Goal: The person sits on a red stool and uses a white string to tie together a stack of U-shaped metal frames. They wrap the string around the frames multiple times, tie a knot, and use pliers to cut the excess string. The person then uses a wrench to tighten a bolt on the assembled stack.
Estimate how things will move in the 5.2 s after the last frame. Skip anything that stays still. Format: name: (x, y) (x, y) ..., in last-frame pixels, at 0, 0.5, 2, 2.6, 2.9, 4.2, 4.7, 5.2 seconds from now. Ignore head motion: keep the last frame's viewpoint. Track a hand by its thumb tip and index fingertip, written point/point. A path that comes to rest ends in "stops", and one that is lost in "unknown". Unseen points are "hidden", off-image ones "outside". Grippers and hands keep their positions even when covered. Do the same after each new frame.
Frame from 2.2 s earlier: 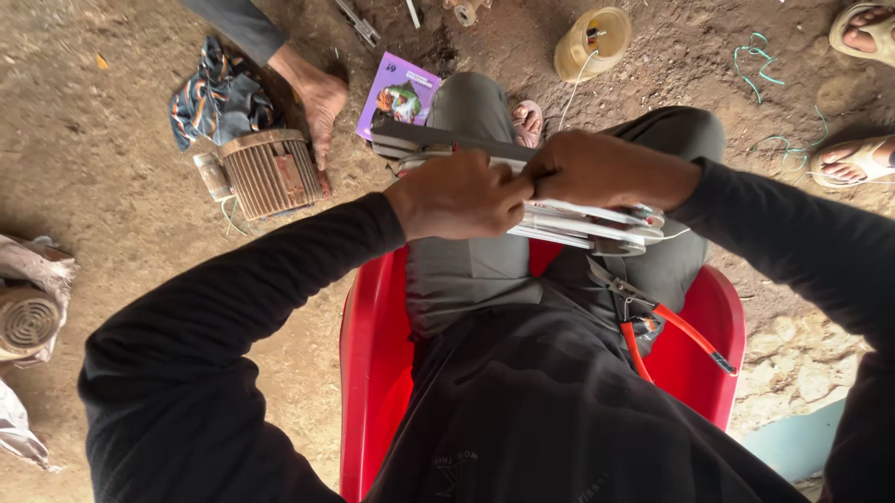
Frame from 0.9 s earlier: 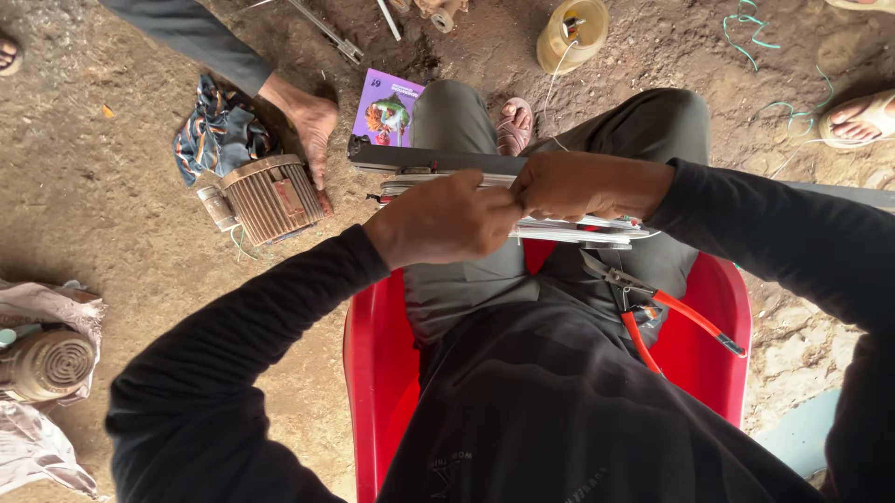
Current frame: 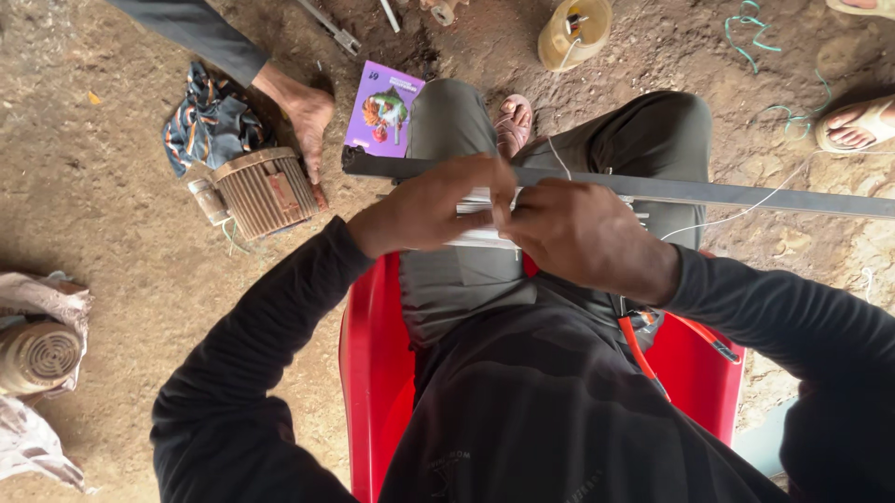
stack of white U-shaped frames on a metal bar: (482, 224) (513, 217) (510, 220) (526, 211) (521, 212) (520, 216) (512, 213) (525, 220)
white string: (559, 158) (595, 156) (589, 162) (593, 172) (591, 173) (572, 163) (565, 154) (542, 168)
left hand: (506, 223)/(504, 210) (497, 233)/(507, 223) (501, 223)/(485, 213) (496, 237)/(495, 224) (493, 223)/(490, 213) (511, 230)/(509, 210) (499, 242)/(493, 243) (502, 256)/(511, 249)
right hand: (507, 240)/(514, 230) (536, 223)/(536, 217) (525, 216)/(525, 219) (537, 260)/(529, 261) (529, 259)/(534, 263) (519, 231)/(530, 210) (523, 203)/(541, 209) (537, 214)/(545, 207)

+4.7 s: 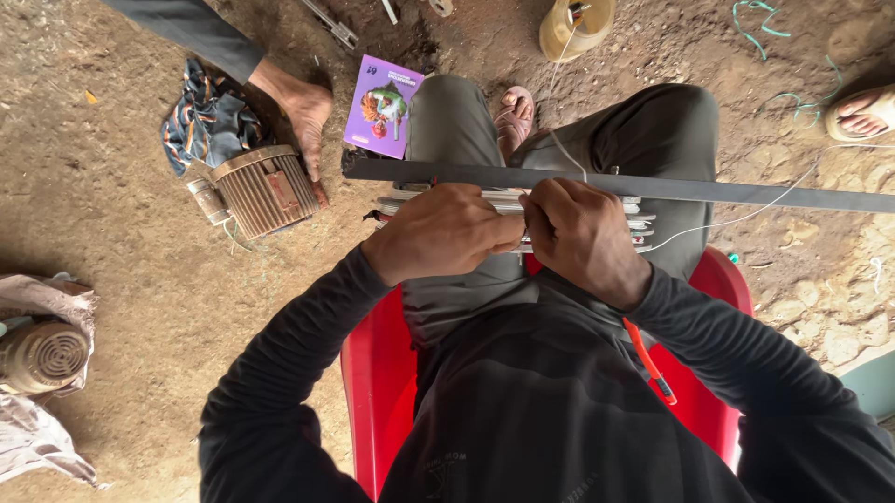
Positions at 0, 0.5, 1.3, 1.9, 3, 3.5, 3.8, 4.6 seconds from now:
stack of white U-shaped frames on a metal bar: (512, 212) (525, 221) (508, 226) (505, 225) (502, 226) (502, 223) (504, 224) (527, 224)
white string: (565, 151) (542, 167) (532, 169) (518, 171) (519, 169) (527, 167) (531, 172) (535, 173)
left hand: (499, 241)/(493, 243) (502, 257)/(512, 249) (497, 221)/(494, 191) (492, 225)/(495, 202) (490, 231)/(487, 218) (493, 246)/(485, 220) (497, 233)/(489, 222) (512, 215)/(506, 188)
right hand: (523, 203)/(541, 209) (537, 214)/(545, 207) (516, 231)/(518, 205) (513, 221)/(522, 211) (514, 224)/(523, 215) (527, 222)/(536, 214) (530, 216)/(537, 210) (644, 295)/(632, 266)

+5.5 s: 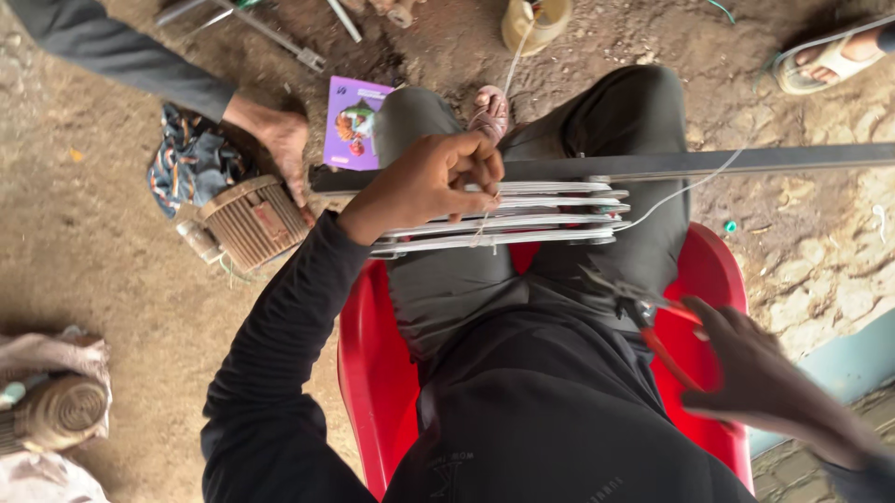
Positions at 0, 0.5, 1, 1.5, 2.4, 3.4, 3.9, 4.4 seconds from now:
stack of white U-shaped frames on a metal bar: (510, 217) (510, 217) (510, 217) (510, 217) (490, 234) (460, 239) (481, 234) (510, 230)
white string: (489, 203) (501, 166) (490, 163) (483, 155) (480, 205) (482, 161) (505, 146) (503, 138)
red-handled cutting pliers: (643, 305) (604, 223) (535, 205) (651, 299) (593, 295) stops
left hand: (500, 209)/(497, 182) (501, 180)/(492, 168) (496, 173)/(483, 158) (483, 157)/(475, 139) (474, 216)/(467, 200) (431, 248)/(419, 234) (430, 244)/(424, 242) (448, 236)/(446, 230)
right hand: (675, 396)/(679, 290) (675, 332)/(661, 206) (614, 297)/(571, 177) (716, 380)/(659, 277) (492, 222)/(494, 203) (448, 234)/(444, 225) (467, 226)/(463, 225) (487, 214)/(489, 218)

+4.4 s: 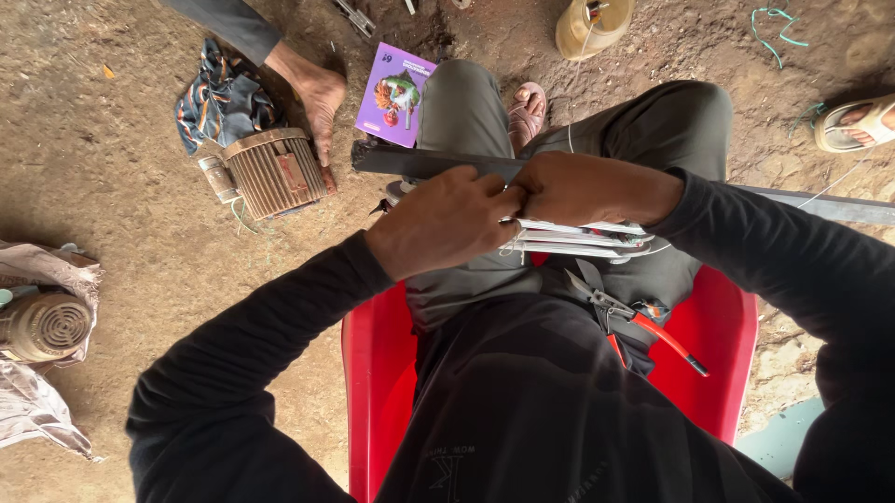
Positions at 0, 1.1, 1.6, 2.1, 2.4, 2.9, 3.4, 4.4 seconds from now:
stack of white U-shaped frames on a metal bar: (543, 233) (500, 230) (540, 235) (533, 232) (485, 227) (515, 234) (514, 236) (523, 237)
white string: (571, 140) (594, 152) (571, 139) (611, 140) (588, 157) (594, 159) (593, 167) (588, 164)
left hand: (490, 226)/(489, 219) (510, 213)/(509, 185) (484, 236)/(484, 231) (510, 236)/(516, 228) (508, 206)/(520, 186) (513, 231)/(529, 208) (511, 225)/(514, 186) (523, 233)/(507, 215)
right hand: (532, 212)/(531, 217) (519, 238)/(509, 222) (514, 213)/(522, 218) (545, 230)/(535, 215) (510, 249)/(505, 237) (544, 235)/(546, 224) (520, 233)/(524, 209) (535, 226)/(538, 223)

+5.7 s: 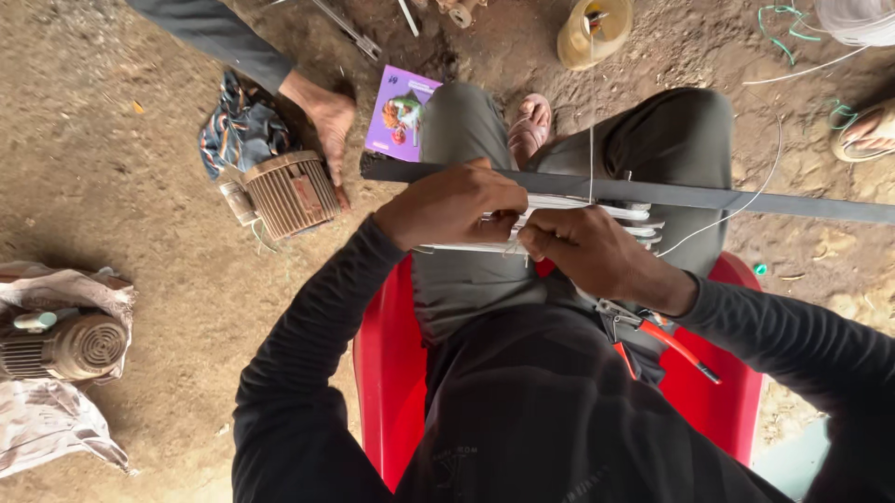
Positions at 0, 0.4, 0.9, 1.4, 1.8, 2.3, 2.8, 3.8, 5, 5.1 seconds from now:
stack of white U-shaped frames on a metal bar: (522, 219) (505, 225) (505, 230) (509, 238) (517, 236) (510, 238) (525, 239) (521, 238) stops
white string: (592, 165) (576, 170) (557, 170) (560, 162) (567, 143) (542, 171) (526, 167) (517, 218) (539, 159) (541, 161)
left hand: (513, 235)/(515, 217) (507, 205)/(494, 198) (511, 218)/(502, 206) (516, 219)/(501, 199) (501, 228)/(493, 193) (491, 229)/(498, 222) (493, 227)/(505, 221) (493, 218)/(496, 203) (493, 230)/(489, 224) (494, 230)/(486, 225)
right hand: (524, 236)/(538, 249) (503, 254)/(516, 256) (494, 267)/(526, 254) (511, 222)/(523, 210) (525, 195)/(530, 194) (518, 212)/(522, 201) (526, 214)/(524, 198) (507, 224)/(513, 209) (524, 232)/(531, 223) (528, 230)/(537, 221)

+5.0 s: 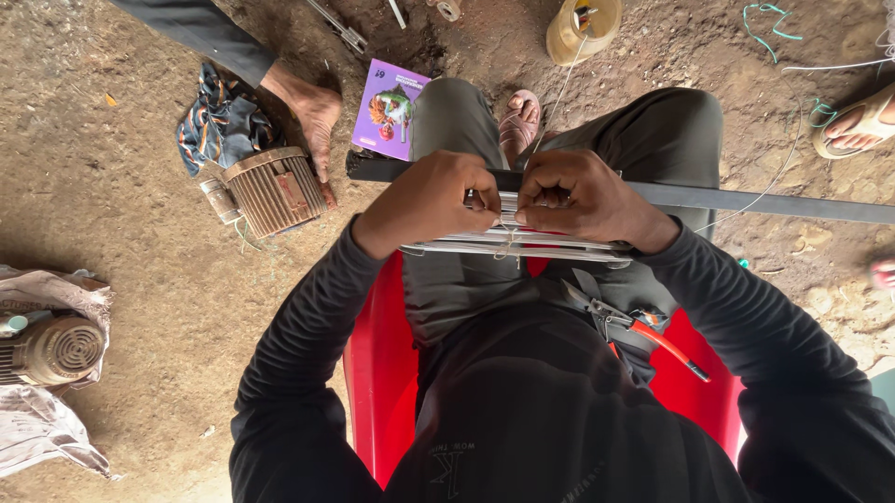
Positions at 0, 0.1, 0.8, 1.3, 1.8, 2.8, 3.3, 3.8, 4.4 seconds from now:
stack of white U-shaped frames on a metal bar: (512, 228) (513, 229) (506, 226) (531, 231) (518, 228) stops
white string: (537, 145) (539, 147) (552, 113) (523, 153) (525, 167) (500, 180) (496, 172) stops
red-handled cutting pliers: (614, 316) (614, 316) (614, 316) (614, 316) (631, 345) (581, 217) (567, 209) (542, 207) (541, 204)
left hand: (490, 220)/(486, 213) (491, 219)/(482, 214) (488, 223)/(475, 229) (524, 206)/(519, 190) (521, 194)/(515, 173) (511, 173)/(506, 158) (503, 158)/(490, 148) stops
right hand: (521, 221)/(528, 212) (526, 220)/(534, 209) (530, 209)/(537, 196) (641, 322)/(658, 295) (649, 377)/(650, 359) (637, 291)/(604, 243) (632, 279)/(590, 237) (609, 270)/(569, 230) (608, 264)/(580, 239)

